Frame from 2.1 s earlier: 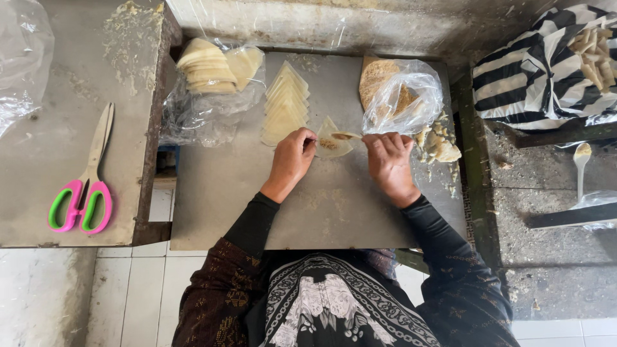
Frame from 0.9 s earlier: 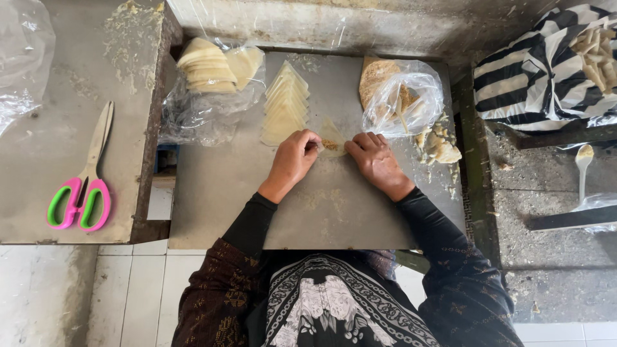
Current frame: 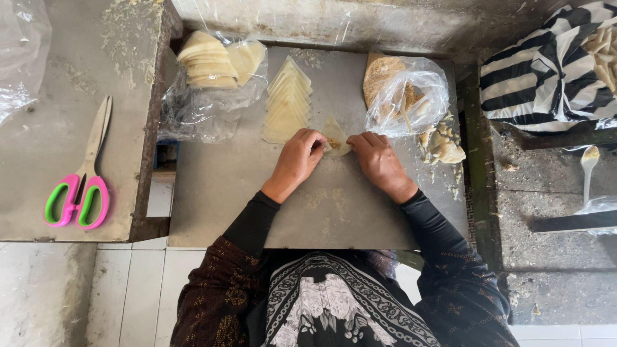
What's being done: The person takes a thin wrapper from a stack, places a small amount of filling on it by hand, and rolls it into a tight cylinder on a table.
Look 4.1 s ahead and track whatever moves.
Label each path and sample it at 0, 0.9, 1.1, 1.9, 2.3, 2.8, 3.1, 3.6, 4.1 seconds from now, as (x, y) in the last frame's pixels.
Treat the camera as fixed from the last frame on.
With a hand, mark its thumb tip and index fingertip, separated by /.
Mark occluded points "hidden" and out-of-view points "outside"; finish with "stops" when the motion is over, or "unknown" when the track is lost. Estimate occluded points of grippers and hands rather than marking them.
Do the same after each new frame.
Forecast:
left hand: (323, 147)/(322, 140) (328, 148)/(326, 142) (329, 149)/(328, 142) (327, 158)/(326, 153) (327, 146)/(325, 139) (329, 154)/(326, 148) (327, 147)/(325, 145) (326, 147)/(324, 142) (327, 139)/(325, 137)
right hand: (357, 148)/(351, 140) (337, 149)/(336, 142) (341, 158)/(338, 146) (342, 157)/(339, 151) (343, 149)/(341, 143) (336, 155)/(337, 148) (335, 155)/(338, 146) (337, 152)/(338, 141) (340, 148)/(340, 137)

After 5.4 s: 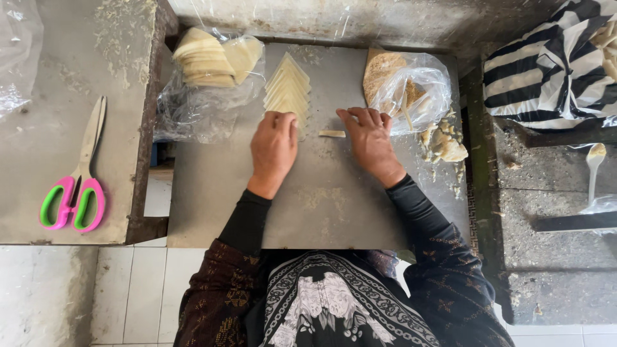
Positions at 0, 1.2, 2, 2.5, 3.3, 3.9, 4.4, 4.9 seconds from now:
thin triangular pastry wrapper: hidden (284, 130) (279, 132) (280, 122) (342, 78) (328, 159) stops
left hand: (294, 123)/(293, 120) (273, 137)/(264, 134) (265, 130)/(256, 122) (269, 123)/(260, 117) (269, 122)/(268, 119) (314, 155)/(305, 148) (314, 161)/(308, 155) (313, 161)/(308, 155)
right hand: (355, 130)/(340, 112) (423, 105)/(423, 102) (352, 145)/(352, 138) (271, 157)/(278, 139) (348, 83)/(349, 81) (363, 147)/(360, 144) (405, 121)/(412, 112) (410, 122)/(412, 120)

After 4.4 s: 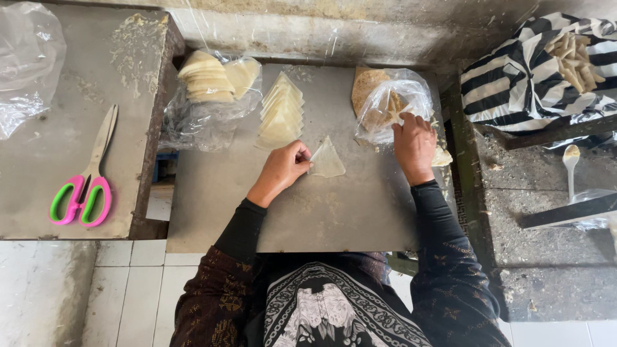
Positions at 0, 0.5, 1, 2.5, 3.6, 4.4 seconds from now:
small pale filling scoop: (401, 115) (402, 116) (400, 116) (338, 164) (408, 123) (404, 115)
right hand: (395, 127)/(402, 118) (400, 127)/(402, 126) (399, 132)/(402, 131) (363, 179)/(353, 164) (411, 136)/(420, 126) (343, 167)/(338, 161)

